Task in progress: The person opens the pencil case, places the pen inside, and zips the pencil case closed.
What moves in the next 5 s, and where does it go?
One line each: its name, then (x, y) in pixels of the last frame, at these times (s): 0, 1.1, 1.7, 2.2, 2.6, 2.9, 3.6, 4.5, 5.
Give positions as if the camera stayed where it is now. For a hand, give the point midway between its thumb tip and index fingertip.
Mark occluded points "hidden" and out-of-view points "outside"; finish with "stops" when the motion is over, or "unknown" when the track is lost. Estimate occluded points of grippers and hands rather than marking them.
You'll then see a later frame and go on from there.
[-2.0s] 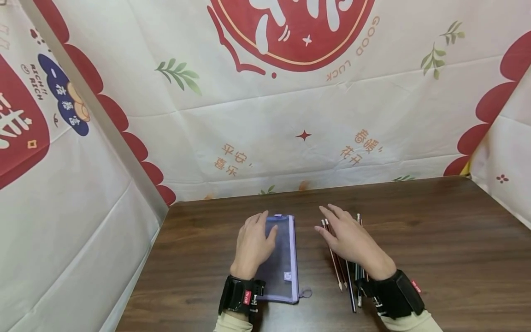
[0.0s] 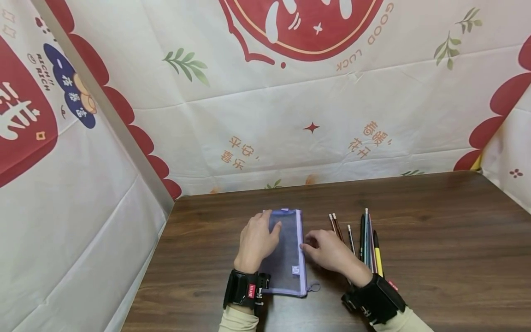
purple mesh pencil case: (285, 254) (285, 254) (295, 255) (309, 250) (313, 247) (314, 244) (311, 241) (305, 241) (306, 237)
left hand: (285, 217) (286, 218) (290, 216) (297, 218) (303, 222) (309, 223) (318, 225) (311, 231) (307, 229)
right hand: (311, 244) (310, 258) (319, 246) (330, 234) (332, 230) (332, 228) (326, 227) (320, 232) (344, 218)

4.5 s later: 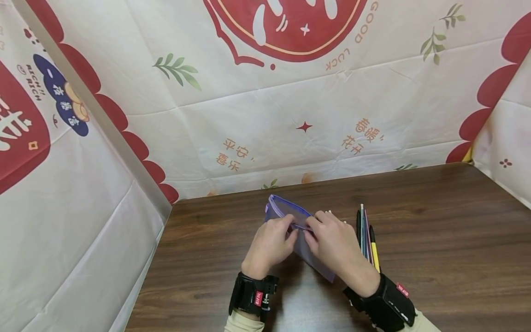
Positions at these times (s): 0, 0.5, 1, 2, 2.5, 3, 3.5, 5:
right hand: (315, 229) (337, 215) (329, 229) (335, 223) (354, 217) (371, 222) (375, 234) (370, 240)

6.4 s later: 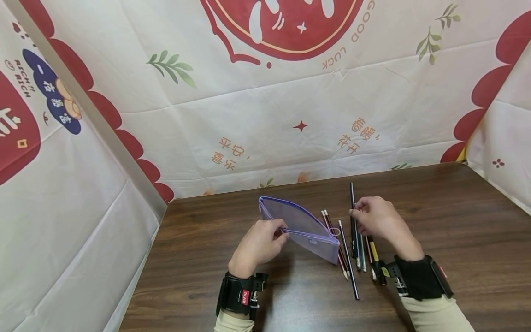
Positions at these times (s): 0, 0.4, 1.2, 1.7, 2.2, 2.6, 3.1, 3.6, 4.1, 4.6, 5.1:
dark blue pencil: (354, 217) (353, 215) (353, 201) (354, 196) (352, 195) (352, 193) (347, 193) (341, 188) (330, 190) (320, 199) (316, 204)
right hand: (360, 214) (360, 212) (358, 197) (360, 190) (357, 187) (357, 185) (352, 186) (348, 182) (337, 188) (327, 196) (321, 201)

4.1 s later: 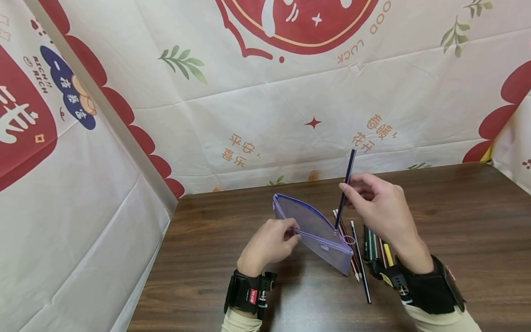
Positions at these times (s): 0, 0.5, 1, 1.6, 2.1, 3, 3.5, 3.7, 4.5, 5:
dark blue pencil: (344, 191) (334, 200) (329, 205) (325, 211) (320, 215) (316, 219) (315, 220) (315, 220) hidden hidden
right hand: (351, 188) (340, 196) (334, 202) (329, 209) (324, 215) (323, 224) (324, 227) (324, 228) (324, 226) (329, 216)

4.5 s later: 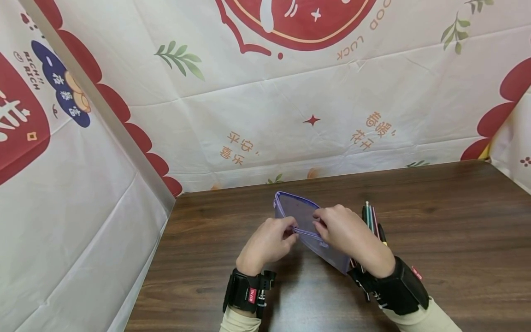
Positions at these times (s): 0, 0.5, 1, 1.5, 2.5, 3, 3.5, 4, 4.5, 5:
yellow and black pen: hidden hidden (389, 256) (389, 256) (389, 256) (389, 256) (388, 257) (389, 254) (391, 248) (389, 238)
right hand: (323, 225) (328, 215) (354, 207) (382, 210) (395, 235) (395, 239) (393, 242) (393, 242) (395, 237) (393, 227)

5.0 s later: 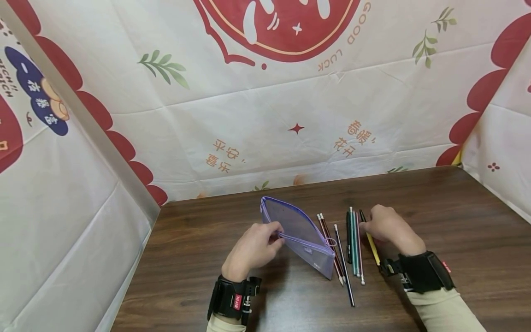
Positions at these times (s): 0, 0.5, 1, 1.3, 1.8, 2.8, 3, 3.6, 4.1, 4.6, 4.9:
yellow and black pen: (371, 241) (369, 234) (368, 231) (366, 228) (361, 227) (342, 213) (341, 211) (339, 207) (336, 204) stops
right hand: (375, 230) (375, 223) (374, 221) (373, 218) (366, 216) (349, 202) (347, 201) (347, 198) (344, 196) stops

